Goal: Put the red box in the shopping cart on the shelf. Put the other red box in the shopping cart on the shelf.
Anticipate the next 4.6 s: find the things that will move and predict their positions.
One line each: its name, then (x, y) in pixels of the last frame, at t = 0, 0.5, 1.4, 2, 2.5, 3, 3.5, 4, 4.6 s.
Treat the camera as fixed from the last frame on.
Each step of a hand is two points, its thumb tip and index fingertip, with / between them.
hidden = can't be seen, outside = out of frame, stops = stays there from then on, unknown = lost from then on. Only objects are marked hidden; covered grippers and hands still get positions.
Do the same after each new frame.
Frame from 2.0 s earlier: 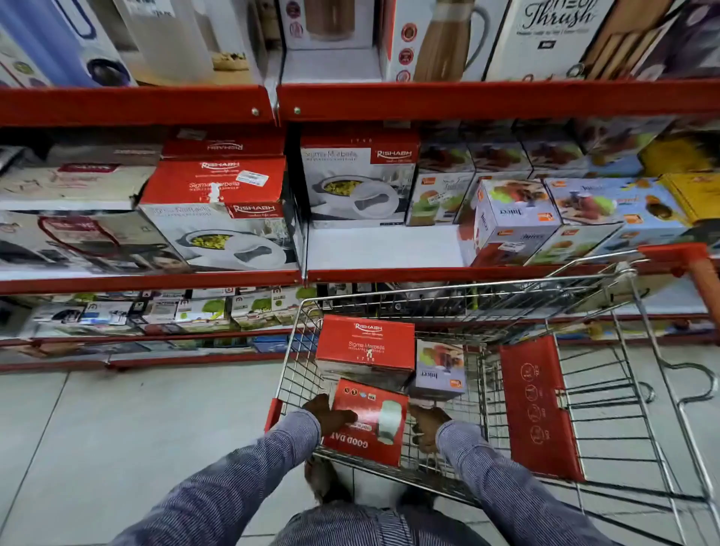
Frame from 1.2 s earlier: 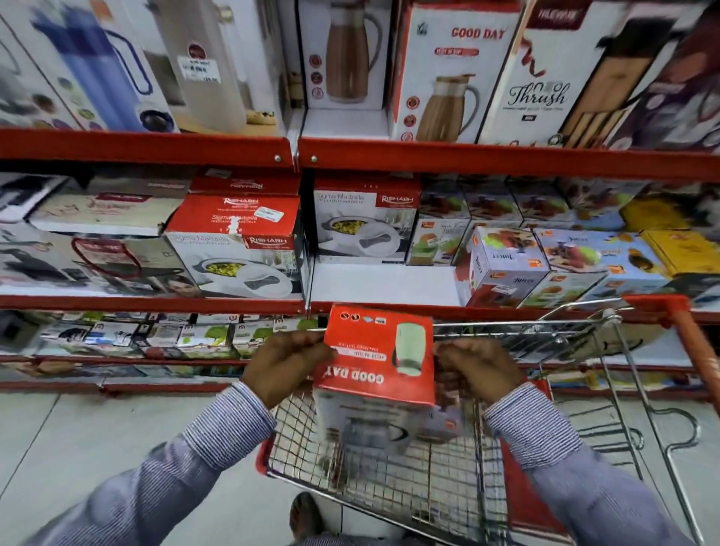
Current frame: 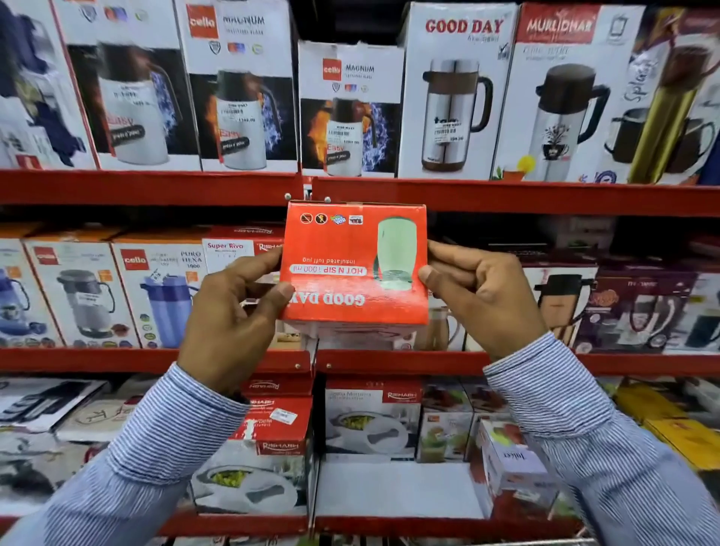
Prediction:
red and white Good Day jug box: (356, 274) (353, 287) (354, 293) stops
red Rishabh casserole box: outside outside outside outside outside outside outside (394, 459) (377, 450)
left hand: (290, 286)/(297, 241) (303, 292)/(303, 261) (329, 257)/(322, 236) (354, 374)/(348, 320) outside/(345, 544) outside outside (335, 451)/(325, 455) (328, 456)/(318, 452)
right hand: (422, 273)/(422, 242) (402, 281)/(403, 259) (388, 258)/(390, 235) (392, 359)/(402, 304) outside/(444, 522) outside outside (460, 448)/(460, 444) (435, 448)/(438, 441)

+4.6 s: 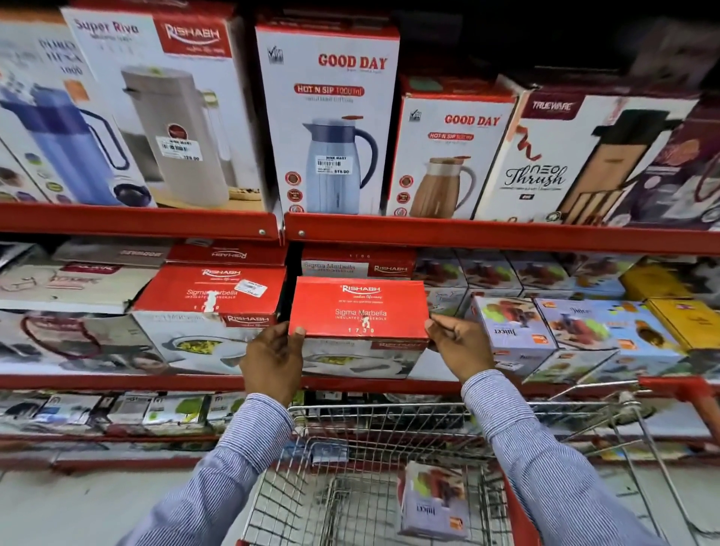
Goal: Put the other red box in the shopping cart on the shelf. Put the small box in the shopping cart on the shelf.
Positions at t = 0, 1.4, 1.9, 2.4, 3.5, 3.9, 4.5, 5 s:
red Rishabh casserole box: (358, 325) (344, 315) stops
small lilac juicer box: (434, 501) (451, 492) (486, 456) (505, 381) (469, 341) stops
left hand: (301, 330)/(291, 325) (445, 495)/(433, 504) (458, 447)/(442, 455) (477, 382)/(447, 363) (440, 365)/(425, 344) (454, 370)/(434, 345) (464, 327)/(464, 306) (449, 357)/(454, 306)
right hand: (424, 324)/(427, 316) (461, 498)/(453, 506) (495, 441)/(490, 440) (518, 372)/(514, 356) (492, 355)/(490, 334) (481, 364)/(485, 345) (481, 358)/(485, 334) (483, 355)/(495, 333)

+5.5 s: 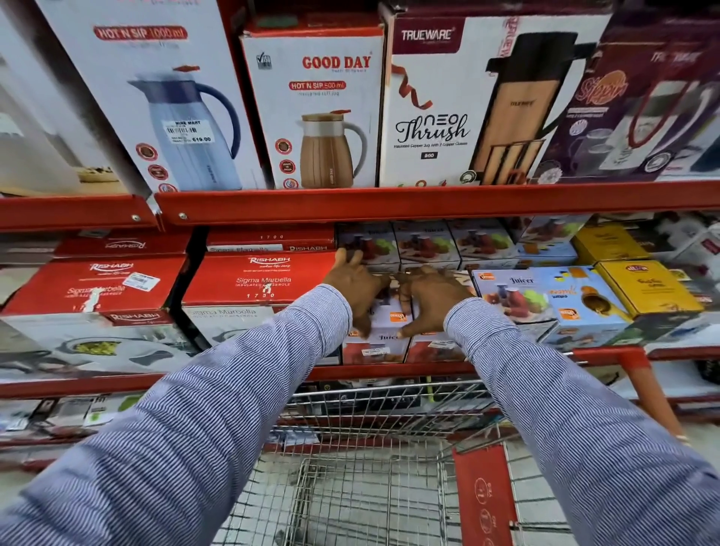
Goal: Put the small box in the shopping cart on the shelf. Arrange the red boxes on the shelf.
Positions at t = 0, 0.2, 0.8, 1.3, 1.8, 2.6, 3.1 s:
red and white Good Day jug box: (167, 93) (167, 93) (167, 93) (167, 93) (167, 93) (173, 83) (170, 78)
red Rishabh casserole box: (257, 297) (257, 297) (263, 312) (262, 312) (259, 313) (232, 318) (232, 318)
small lilac juicer box: (379, 321) (377, 319) (359, 309) stops
left hand: (367, 340)/(382, 285) (373, 342)/(379, 293) (223, 358)/(210, 348) (226, 363)/(208, 345) (218, 363)/(204, 342) (172, 207)/(140, 159) (179, 206)/(123, 151)
right hand: (403, 338)/(414, 313) (405, 336)/(409, 316) (310, 339)/(332, 307) (339, 357)/(338, 311) (340, 354)/(340, 309) (227, 207)/(261, 161) (222, 209)/(257, 164)

